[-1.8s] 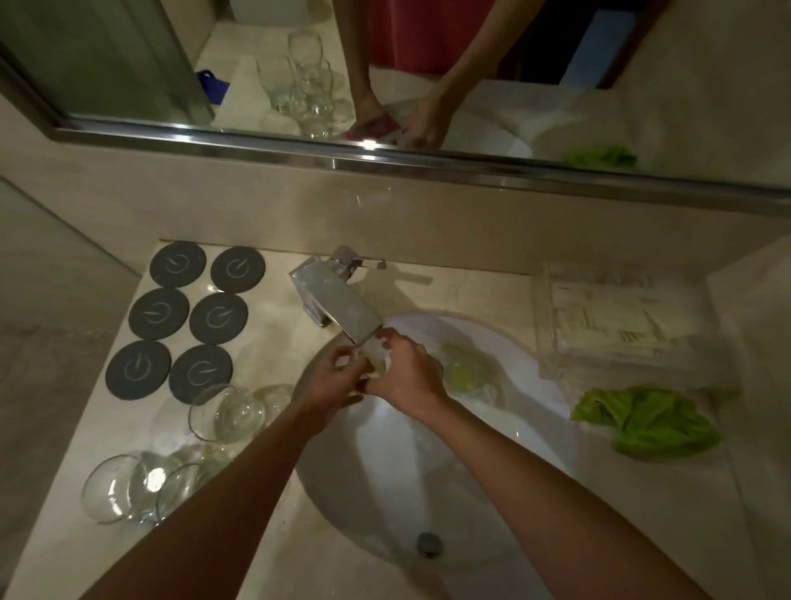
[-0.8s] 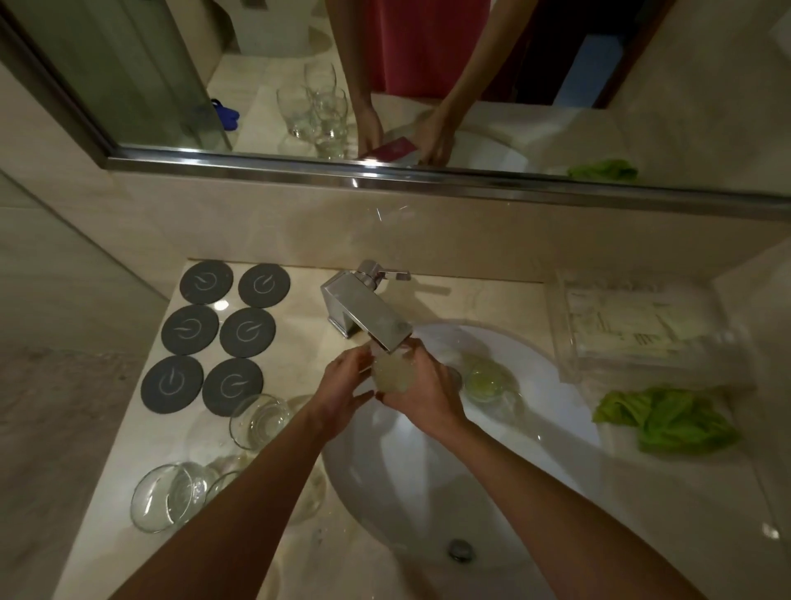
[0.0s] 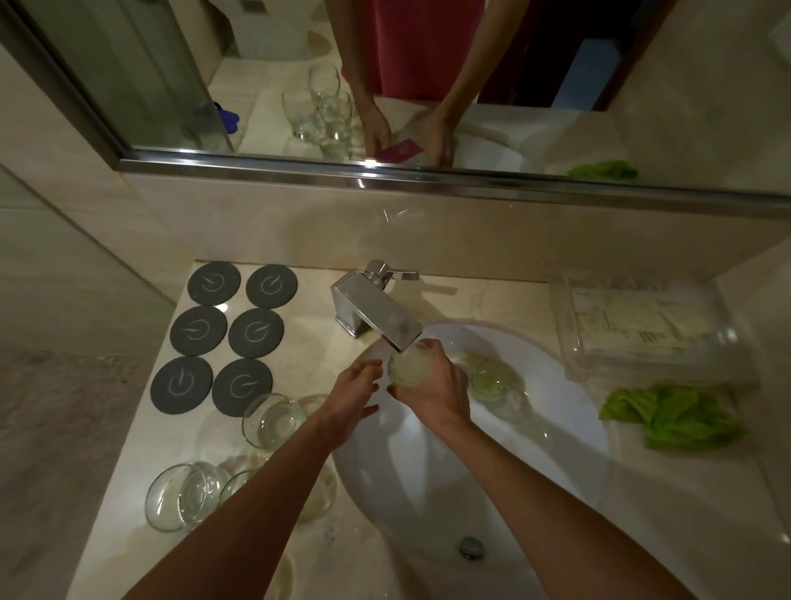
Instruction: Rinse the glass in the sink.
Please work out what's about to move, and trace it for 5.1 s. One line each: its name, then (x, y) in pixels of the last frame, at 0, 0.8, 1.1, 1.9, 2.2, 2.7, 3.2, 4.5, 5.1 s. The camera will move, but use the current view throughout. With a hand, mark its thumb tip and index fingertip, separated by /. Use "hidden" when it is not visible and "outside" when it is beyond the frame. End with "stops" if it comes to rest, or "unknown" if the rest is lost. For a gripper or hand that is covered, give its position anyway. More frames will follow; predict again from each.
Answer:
clear drinking glass: (409, 366) (388, 367) (401, 366) (413, 379) (410, 372) (404, 367) (400, 365) (412, 368) (398, 365)
left hand: (377, 367)/(385, 362) (404, 377)/(386, 360) (419, 386)/(399, 345) (434, 370)/(402, 358) (427, 391)/(398, 367) (412, 400)/(396, 375) (407, 397)/(384, 365) (398, 364)/(404, 357) (388, 377)/(397, 366)
right hand: (386, 384)/(418, 347) (397, 359)/(397, 361) (408, 337)/(391, 352) (430, 352)/(402, 366) (421, 352)/(411, 346) (428, 353)/(417, 335) (427, 355)/(414, 349) (419, 368)/(414, 367) (374, 386)/(403, 346)

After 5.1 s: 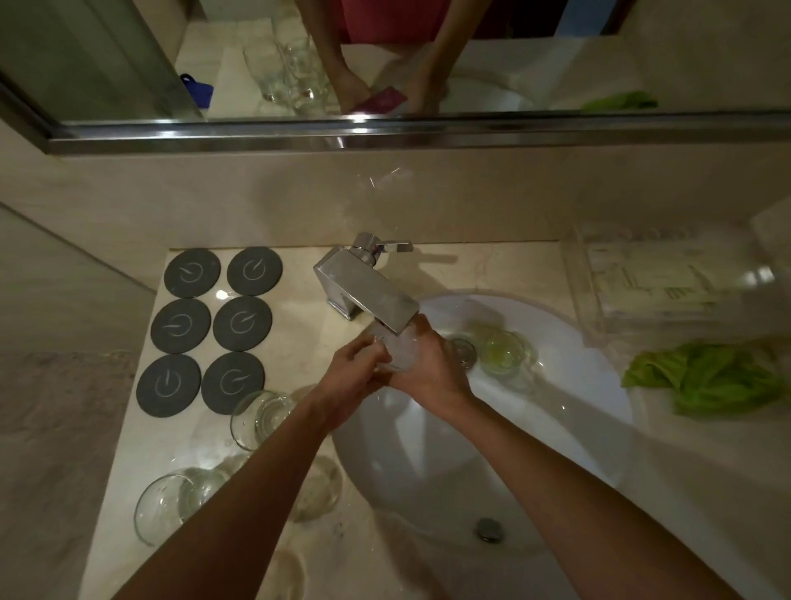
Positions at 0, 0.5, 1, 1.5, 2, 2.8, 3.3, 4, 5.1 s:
clear drinking glass: (397, 348) (408, 347) (412, 344) (406, 362) (409, 358) (441, 396) (416, 441) (318, 549) hidden
left hand: (387, 361)/(397, 348) (407, 362)/(416, 327) (422, 349)/(426, 332) (392, 363)/(398, 338) (391, 358)/(385, 348) (395, 381)/(401, 388) (363, 471)/(373, 476) (248, 599)/(259, 569) (447, 388)/(439, 393)
right hand: (373, 372)/(401, 326) (389, 376)/(418, 326) (397, 365)/(421, 328) (385, 393)/(401, 335) (377, 388)/(401, 337) (434, 365)/(423, 403) (385, 490)/(420, 429) outside/(303, 540) (494, 383)/(498, 345)

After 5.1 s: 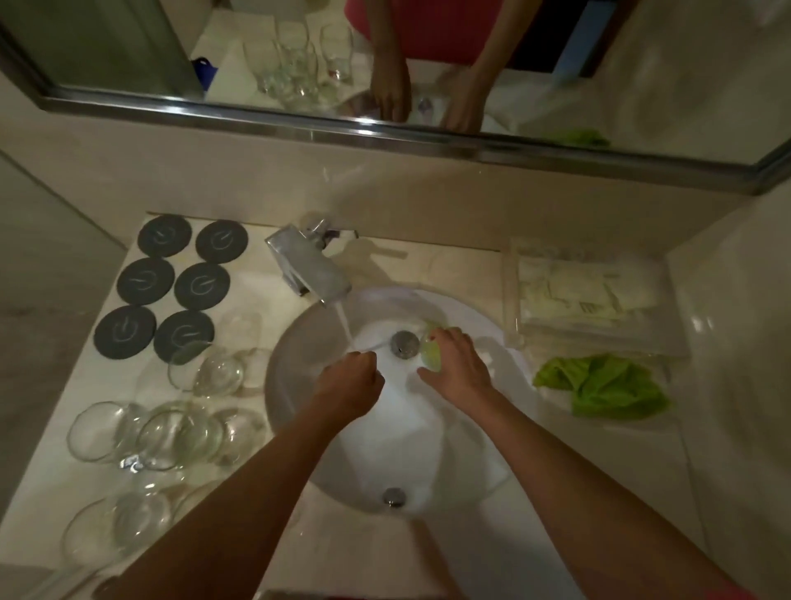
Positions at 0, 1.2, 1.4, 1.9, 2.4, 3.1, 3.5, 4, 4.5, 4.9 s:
clear drinking glass: (439, 353) (354, 341) (361, 341) (360, 335) (357, 336) (359, 341) (347, 350) (350, 332) (364, 334) (351, 331)
left hand: (373, 366)/(367, 371) (332, 339)/(331, 338) (336, 337)/(338, 338) (332, 328)/(328, 327) (305, 331)/(316, 326) (308, 339)/(317, 333) (312, 317)/(327, 324) (351, 341)/(326, 320) (359, 320)/(349, 308) (354, 321)/(342, 320)
right hand: (419, 369)/(430, 336) (325, 352)/(349, 310) (325, 349)/(357, 306) (328, 352)/(357, 306) (312, 349)/(355, 312) (312, 347)/(356, 315) (332, 317)/(332, 333) (356, 298)/(339, 319) (376, 300)/(359, 314) (359, 309)/(344, 322)

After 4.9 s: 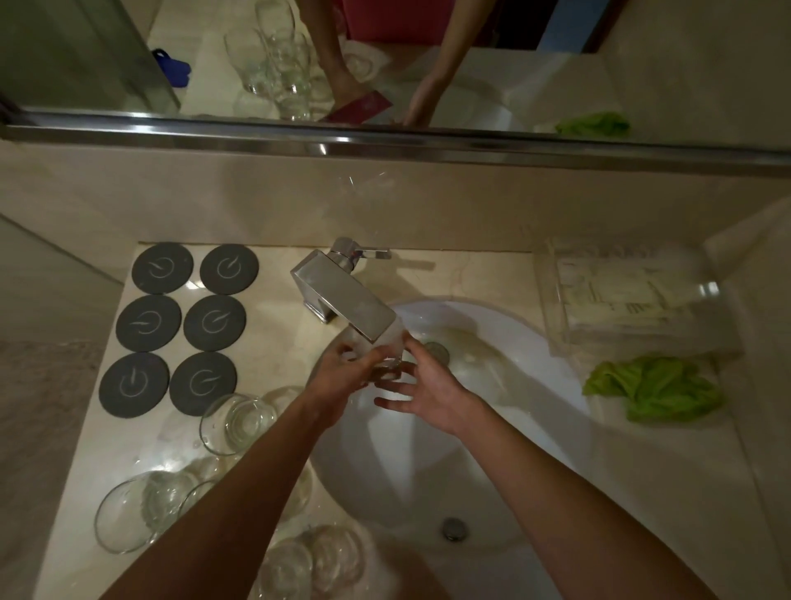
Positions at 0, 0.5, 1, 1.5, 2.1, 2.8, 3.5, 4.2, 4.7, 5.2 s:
clear drinking glass: (379, 350) (376, 353) (372, 364) (372, 351) (382, 348) (387, 355) (374, 359) (383, 360) (380, 359) (390, 371)
left hand: (399, 350)/(377, 344) (412, 377)/(375, 337) (391, 383)/(362, 373) (397, 373)/(356, 344) (410, 357)/(386, 324) (386, 357)/(386, 331) (376, 362)/(373, 331) (380, 363)/(377, 356) (383, 373)/(383, 357) (370, 373)/(379, 358)
right hand: (399, 334)/(380, 347) (397, 331)/(391, 327) (397, 342)/(389, 330) (398, 332)/(388, 324) (392, 341)/(382, 341) (389, 356)/(387, 350) (383, 350)/(385, 351) (381, 364)/(386, 362) (387, 369)/(406, 348) (410, 366)/(409, 352)

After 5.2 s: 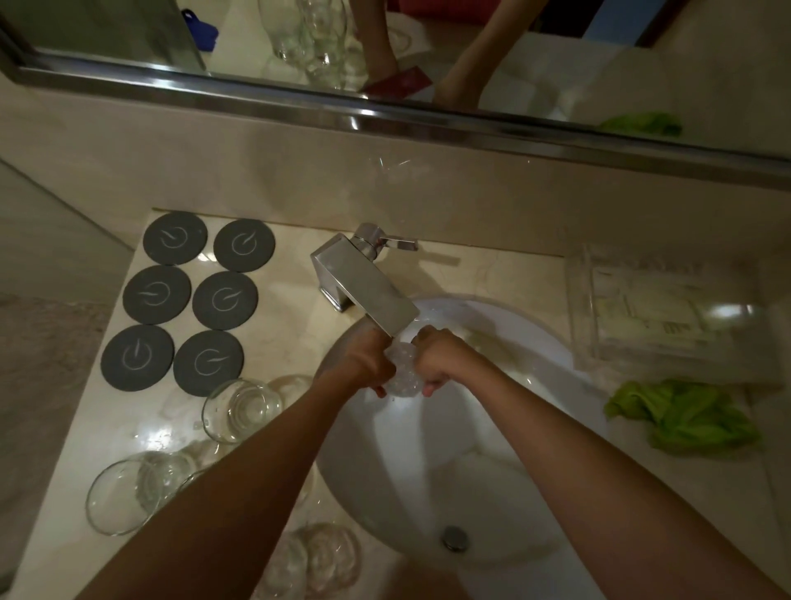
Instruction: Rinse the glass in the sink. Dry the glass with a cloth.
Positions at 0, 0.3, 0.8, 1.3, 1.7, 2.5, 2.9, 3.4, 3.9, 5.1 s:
clear drinking glass: (403, 367) (394, 351) (406, 362) (391, 355) (399, 378) (495, 404) (575, 512) outside outside outside
chrome faucet handle: (397, 242) (397, 242) (397, 242) (397, 242) (397, 242) (413, 257) (390, 251) stops
left hand: (382, 368)/(392, 353) (391, 366)/(389, 364) (399, 361)/(401, 352) (376, 368)/(392, 360) (384, 378)/(400, 388) (425, 273)/(414, 278) (372, 390)/(387, 367) (310, 535)/(311, 522) outside/(276, 580) (614, 472)/(602, 465)
right hand: (424, 365)/(424, 350) (387, 361)/(393, 354) (414, 372)/(409, 356) (393, 359)/(390, 335) (365, 407)/(396, 353) (459, 425)/(496, 383) (529, 501)/(550, 474) outside/(449, 505) outside/(361, 577) (727, 472)/(731, 418)

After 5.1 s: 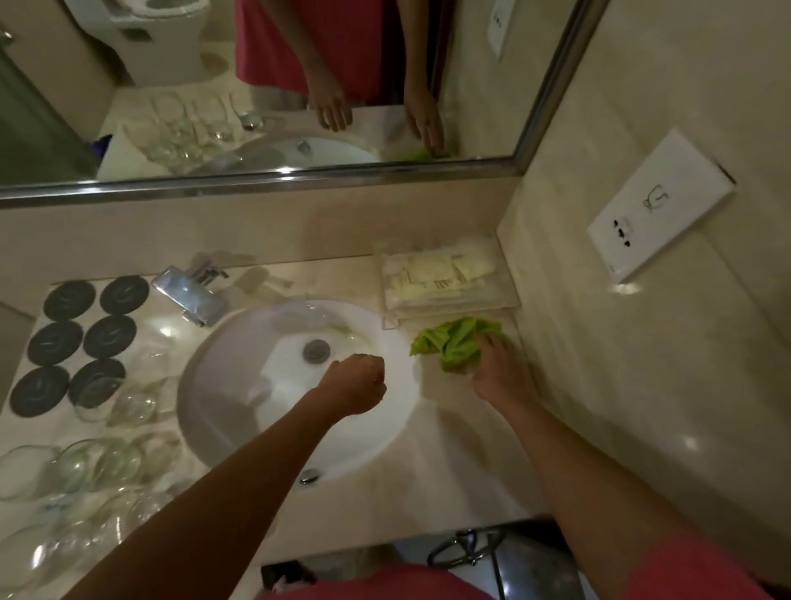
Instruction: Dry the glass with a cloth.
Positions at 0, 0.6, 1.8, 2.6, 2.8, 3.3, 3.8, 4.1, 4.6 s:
clear drinking glass: (152, 510) (152, 510) (167, 532) (214, 457) (245, 426) (251, 386) (187, 376) (170, 370) (185, 381)
green cloth: (457, 341) (368, 385) (257, 457) (326, 421) (352, 401) (336, 348) (263, 369) (261, 359) (271, 394)
left hand: (376, 380)/(375, 381) (311, 361)/(313, 361) (221, 562)/(220, 492) (231, 419)/(225, 420) (238, 402)/(256, 415) (245, 362)/(260, 379) (199, 321)/(228, 340) (214, 315)/(233, 333) (239, 356)/(241, 317)
right hand: (478, 370)/(480, 334) (385, 330)/(385, 362) (253, 464)/(262, 446) (326, 427)/(335, 415) (353, 402)/(365, 393) (325, 343)/(315, 349) (229, 351)/(228, 342) (223, 326)/(236, 320) (247, 339)/(229, 350)

